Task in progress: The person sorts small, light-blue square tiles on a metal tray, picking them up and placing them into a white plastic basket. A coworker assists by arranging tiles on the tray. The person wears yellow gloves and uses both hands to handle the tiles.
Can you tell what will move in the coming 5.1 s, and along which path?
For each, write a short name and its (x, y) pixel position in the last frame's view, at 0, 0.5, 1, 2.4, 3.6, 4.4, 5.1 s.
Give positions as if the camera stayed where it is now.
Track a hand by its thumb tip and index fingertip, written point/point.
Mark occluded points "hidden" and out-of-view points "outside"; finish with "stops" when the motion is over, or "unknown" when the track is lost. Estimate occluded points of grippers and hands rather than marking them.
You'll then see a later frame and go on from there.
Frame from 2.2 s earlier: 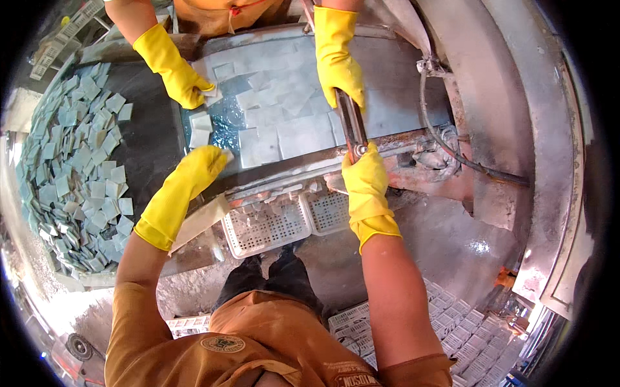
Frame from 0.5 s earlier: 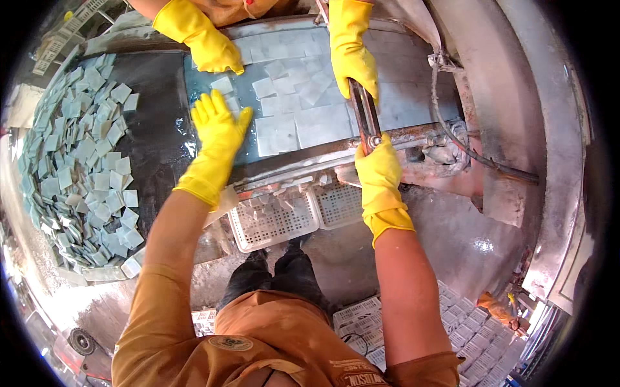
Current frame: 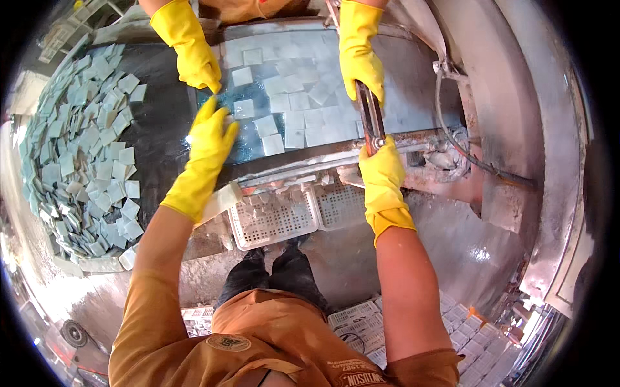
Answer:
light-blue square tile: hidden hidden hidden (242, 143) hidden (260, 147) (260, 147)
light-blue square tile: hidden hidden hidden hidden hidden (245, 107) (267, 105)
left hand: (232, 123)/(227, 107) (293, 139)/(266, 113) (273, 159)/(271, 147) (238, 148)/(238, 118) (260, 127)/(246, 101) (240, 113)/(244, 98) (140, 147)/(117, 142)

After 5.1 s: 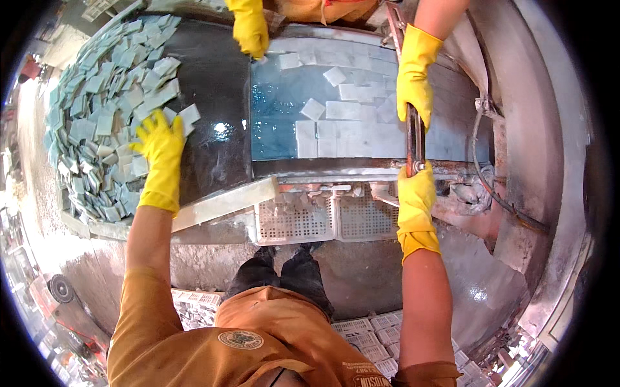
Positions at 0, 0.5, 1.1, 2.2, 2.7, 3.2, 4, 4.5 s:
light-blue square tile: hidden hidden hidden hidden hidden hidden (246, 126) (278, 129)
left hand: (179, 122)/(155, 112) (158, 139)/(133, 127) (262, 109)/(254, 78) (275, 141)/(263, 106) (294, 162)/(300, 116) (296, 157)/(313, 119) (240, 125)/(252, 105) (272, 140)/(280, 123)

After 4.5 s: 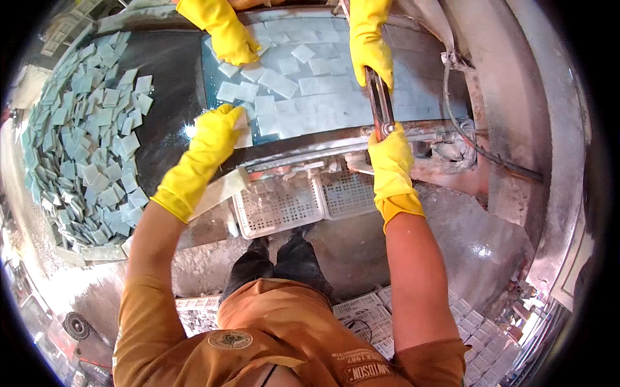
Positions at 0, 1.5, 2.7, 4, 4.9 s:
light-blue square tile: (238, 119) (251, 114) (251, 114) hidden hidden
left hand: (236, 132)/(240, 113) (218, 129)/(213, 113) (215, 137)/(208, 111) (262, 106)/(245, 78) (293, 229)/(281, 208)
right hand: (372, 135)/(392, 128) (371, 133)/(392, 125) (370, 133)/(391, 127) (370, 133)/(389, 129) (358, 130)/(368, 120)

